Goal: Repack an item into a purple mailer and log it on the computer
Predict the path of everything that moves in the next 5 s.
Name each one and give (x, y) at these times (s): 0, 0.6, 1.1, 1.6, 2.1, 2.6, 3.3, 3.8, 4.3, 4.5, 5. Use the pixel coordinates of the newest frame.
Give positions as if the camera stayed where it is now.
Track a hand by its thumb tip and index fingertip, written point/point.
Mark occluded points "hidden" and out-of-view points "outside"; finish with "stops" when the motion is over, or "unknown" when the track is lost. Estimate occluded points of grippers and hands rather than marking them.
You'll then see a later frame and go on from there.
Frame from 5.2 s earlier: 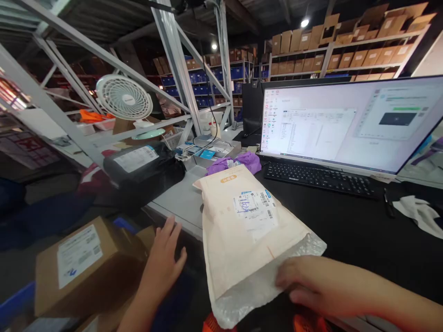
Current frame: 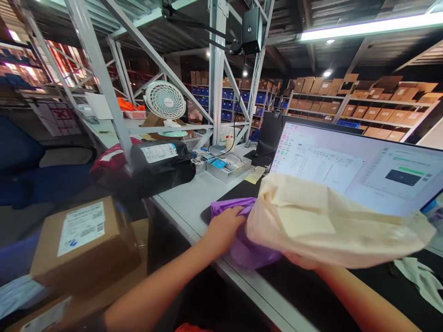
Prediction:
cream padded package: hidden hidden (236, 237) (236, 228) (245, 195) (243, 193) (225, 212) (239, 216) (247, 209) (244, 215) (243, 211)
purple plastic mailer: (241, 235) (239, 227) (240, 193) (246, 189) (232, 207) (226, 203) (224, 221) (236, 202) (237, 196) (240, 199) (241, 198)
left hand: (234, 225)/(246, 221) (223, 212)/(226, 207) (213, 197)/(230, 188) (218, 208)/(224, 211) (208, 189)/(216, 188) (204, 181)/(215, 175) (198, 195)/(205, 194) (214, 231)/(211, 223) (259, 225)/(263, 202) (258, 217)/(264, 204) (246, 221)/(254, 203)

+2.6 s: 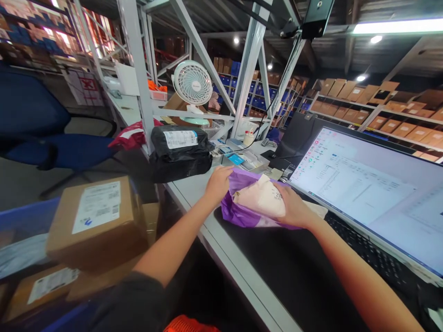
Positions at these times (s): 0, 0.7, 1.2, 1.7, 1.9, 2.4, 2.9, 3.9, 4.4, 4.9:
cream padded package: (264, 198) (245, 217) (261, 225) (270, 218) (266, 224) (264, 219) (266, 229) (267, 246) (257, 250) (257, 253)
purple plastic mailer: (248, 207) (244, 232) (257, 209) (256, 202) (258, 205) (258, 203) (264, 209) (269, 228) (269, 229) (271, 232)
left hand: (225, 177)/(237, 173) (220, 193)/(229, 194) (233, 237)/(231, 227) (280, 239)/(288, 214) (280, 229)/(288, 215) (265, 231)/(275, 212) (265, 247)/(277, 216) (252, 218)/(244, 209) (233, 220)/(241, 215) (244, 227)/(255, 226)
right hand: (273, 218)/(272, 184) (258, 237)/(237, 198) (275, 214)/(269, 212) (294, 241)/(293, 244) (292, 247)/(292, 253) (288, 226)/(285, 231) (296, 219)/(290, 210) (312, 256)/(302, 257) (279, 264)/(276, 262) unknown

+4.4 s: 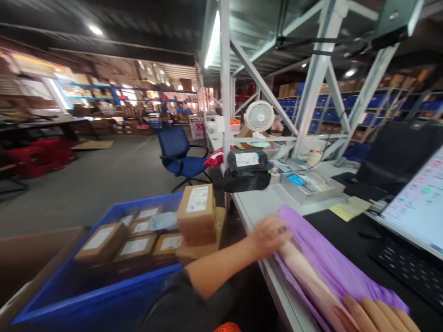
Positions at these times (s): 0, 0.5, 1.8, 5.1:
cream padded package: (311, 281) (312, 286) (297, 213) outside
purple plastic mailer: (329, 263) (333, 268) (331, 259) outside
left hand: (284, 237)/(294, 235) (296, 249)/(311, 254) (325, 235)/(328, 239) outside

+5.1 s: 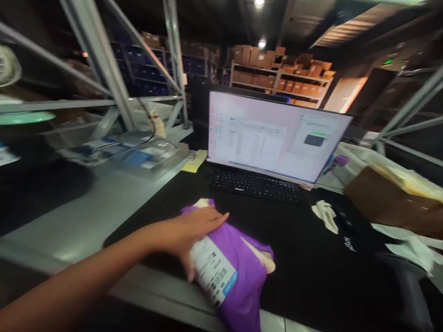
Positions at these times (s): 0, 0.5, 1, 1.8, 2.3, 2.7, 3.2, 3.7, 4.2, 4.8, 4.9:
cream padded package: (256, 254) (262, 267) (258, 260) (251, 248) (257, 244) (263, 251) (265, 256) (267, 260) (265, 260) (223, 323) outside
purple plastic mailer: (232, 263) (221, 270) (220, 264) (218, 255) (222, 254) (219, 253) (221, 263) (217, 266) (216, 264) (201, 285) (201, 292)
yellow tape dispenser: hidden (256, 221) (241, 223) (269, 186) (246, 214) (238, 219) (241, 222) (236, 215) (242, 216) (240, 218) (238, 218)
left hand: (194, 287)/(228, 218) (215, 232)/(223, 194) unknown

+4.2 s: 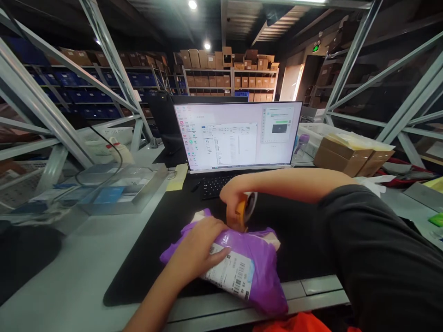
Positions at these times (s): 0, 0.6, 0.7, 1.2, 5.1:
cream padded package: (271, 240) (251, 303) (255, 315) outside (199, 308)
purple plastic mailer: (232, 261) (227, 285) (229, 291) (222, 296) (193, 263)
left hand: (228, 248)/(229, 233) outside/(214, 281) outside/(214, 292) outside/(211, 296) (155, 273)/(154, 263)
right hand: (235, 225)/(239, 211) (240, 212)/(247, 206) (237, 213)/(246, 206) (247, 205)/(256, 196) unknown

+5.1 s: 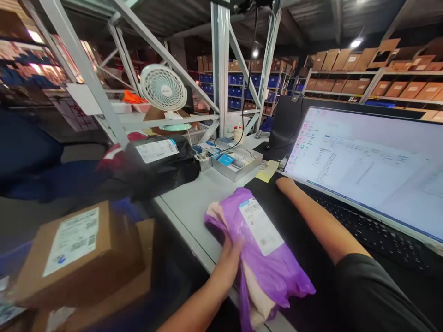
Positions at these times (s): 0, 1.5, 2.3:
cream padded package: (255, 293) (222, 209) (222, 209)
purple plastic mailer: (260, 251) (252, 232) (252, 232)
black pen: hidden (350, 219) (302, 236)
black pen cap: hidden (271, 277) (265, 266)
left hand: (240, 234)/(235, 224) (273, 279)/(270, 276) (265, 267)/(270, 268)

